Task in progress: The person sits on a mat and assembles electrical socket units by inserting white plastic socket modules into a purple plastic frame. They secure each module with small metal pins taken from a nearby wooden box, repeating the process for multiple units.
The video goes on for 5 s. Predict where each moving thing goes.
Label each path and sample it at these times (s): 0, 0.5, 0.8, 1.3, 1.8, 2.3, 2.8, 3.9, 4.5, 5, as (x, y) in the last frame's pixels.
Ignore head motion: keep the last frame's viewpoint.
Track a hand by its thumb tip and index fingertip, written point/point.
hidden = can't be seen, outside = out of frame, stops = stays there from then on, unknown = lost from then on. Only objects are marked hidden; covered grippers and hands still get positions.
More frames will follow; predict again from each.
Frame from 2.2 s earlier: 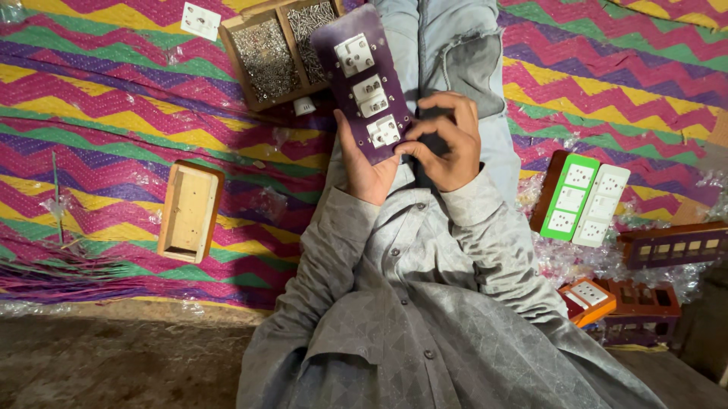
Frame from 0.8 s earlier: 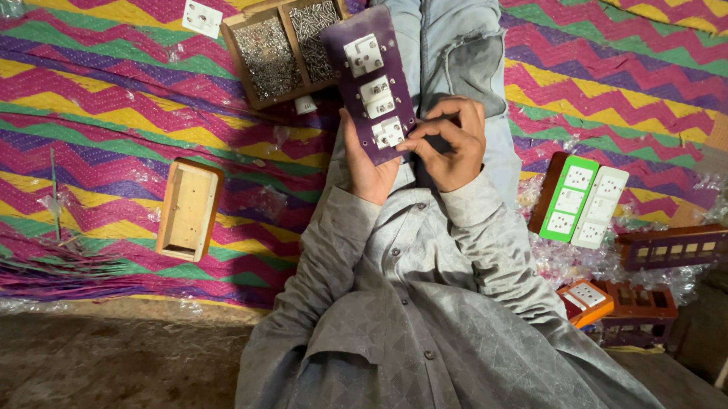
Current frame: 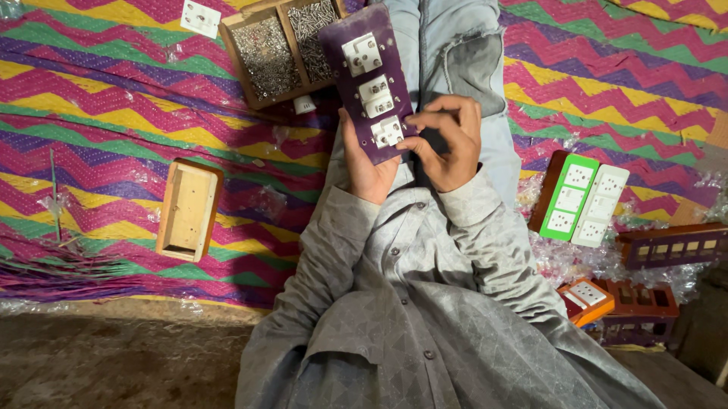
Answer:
purple socket faceplate with white modules: (369, 85) (370, 84) (368, 85) (440, 84) (430, 106) (412, 116) (407, 137) (192, 197) (386, 181) (594, 141)
orange-brown wooden back box: (189, 210) (189, 210) (189, 210) (189, 210) (189, 210) (189, 210) (189, 210) hidden hidden (527, 158)
left hand: (338, 114)/(376, 95) (340, 112)/(378, 94) (349, 120)/(385, 101) (430, 155)/(414, 145) (387, 167)/(300, 104) (426, 171)/(313, 107) (405, 171)/(387, 103) (216, 226)/(170, 190) (377, 214)/(368, 147) (515, 173)/(579, 138)
right hand: (397, 143)/(414, 123) (398, 142)/(414, 126) (388, 158)/(403, 112) (485, 98)/(457, 102) (477, 105)/(447, 116) (463, 110)/(438, 121) (457, 119)/(436, 120) (435, 129)/(406, 116) (377, 219)/(395, 132) (541, 191)/(603, 162)

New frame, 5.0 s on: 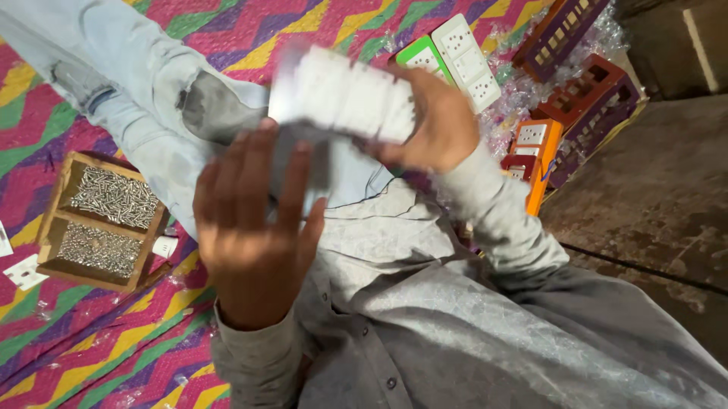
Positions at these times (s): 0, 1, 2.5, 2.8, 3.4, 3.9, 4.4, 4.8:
purple socket faceplate with white modules: (345, 97) (449, 51) (446, 58) stops
orange-brown wooden back box: (348, 123) (422, 73) (415, 73) stops
red plastic faceplate frame: hidden hidden hidden outside outside outside (166, 103) (183, 309)
orange wooden back box: hidden hidden hidden outside outside outside (147, 156) (158, 345)
left hand: (308, 192)/(292, 152) (300, 217)/(270, 204) (285, 200)/(260, 198) (287, 199)/(260, 202) (292, 200)/(269, 202) (292, 202)/(269, 203) (223, 262)/(198, 229) (187, 334)/(170, 264)
right hand: (374, 147)/(393, 78) (469, 73)/(444, 13) unknown

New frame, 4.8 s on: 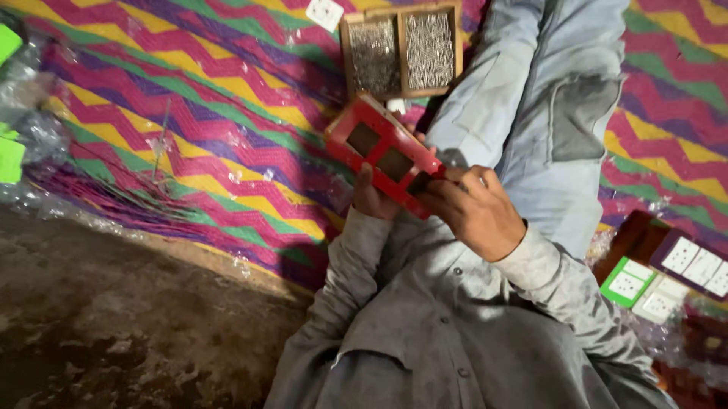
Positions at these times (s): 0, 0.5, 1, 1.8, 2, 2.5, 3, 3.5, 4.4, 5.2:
red plastic faceplate frame: (384, 156) (402, 162) (424, 173) (469, 216) (523, 180) (532, 174) (548, 165) (500, 171) (527, 165) (506, 167)
orange wooden back box: (370, 156) (376, 141) (402, 164) (421, 205) (367, 198) (289, 202) stops
left hand: (364, 169)/(396, 121) (377, 187)/(415, 130) (415, 190)/(433, 147) (439, 214)/(437, 203) (371, 181)/(378, 186) (360, 144)/(352, 130) (495, 152)/(520, 160) (498, 162)/(497, 163) (479, 159)/(488, 144) (488, 152)/(489, 144)
right hand: (435, 213)/(422, 192) (443, 228)/(438, 208) (443, 224)/(465, 181) (515, 187)/(520, 170) (576, 168)/(587, 158) (584, 170)/(586, 167) (567, 156)/(632, 99) (425, 54)/(427, 49) (415, 49)/(410, 45) (409, 41)/(413, 27)

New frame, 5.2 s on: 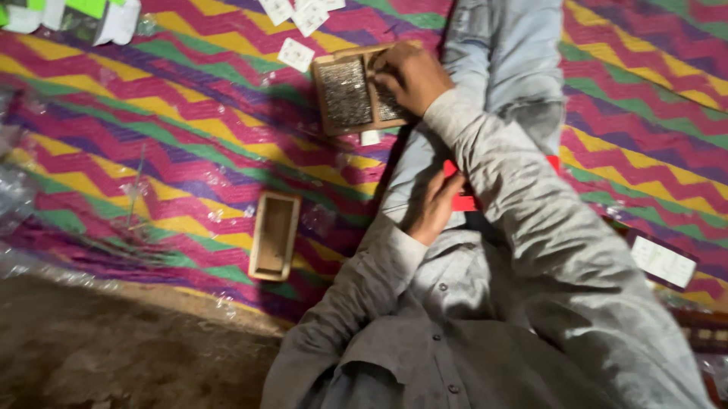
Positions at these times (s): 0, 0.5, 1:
red plastic faceplate frame: (478, 185) (460, 197) (489, 169)
white socket module: (328, 0) (326, 3) (440, 88)
left hand: (460, 172)/(460, 165) (454, 175)/(466, 167) (433, 161)/(459, 151)
right hand: (378, 78)/(380, 65) (332, 25)/outside (455, 98)/(451, 55)

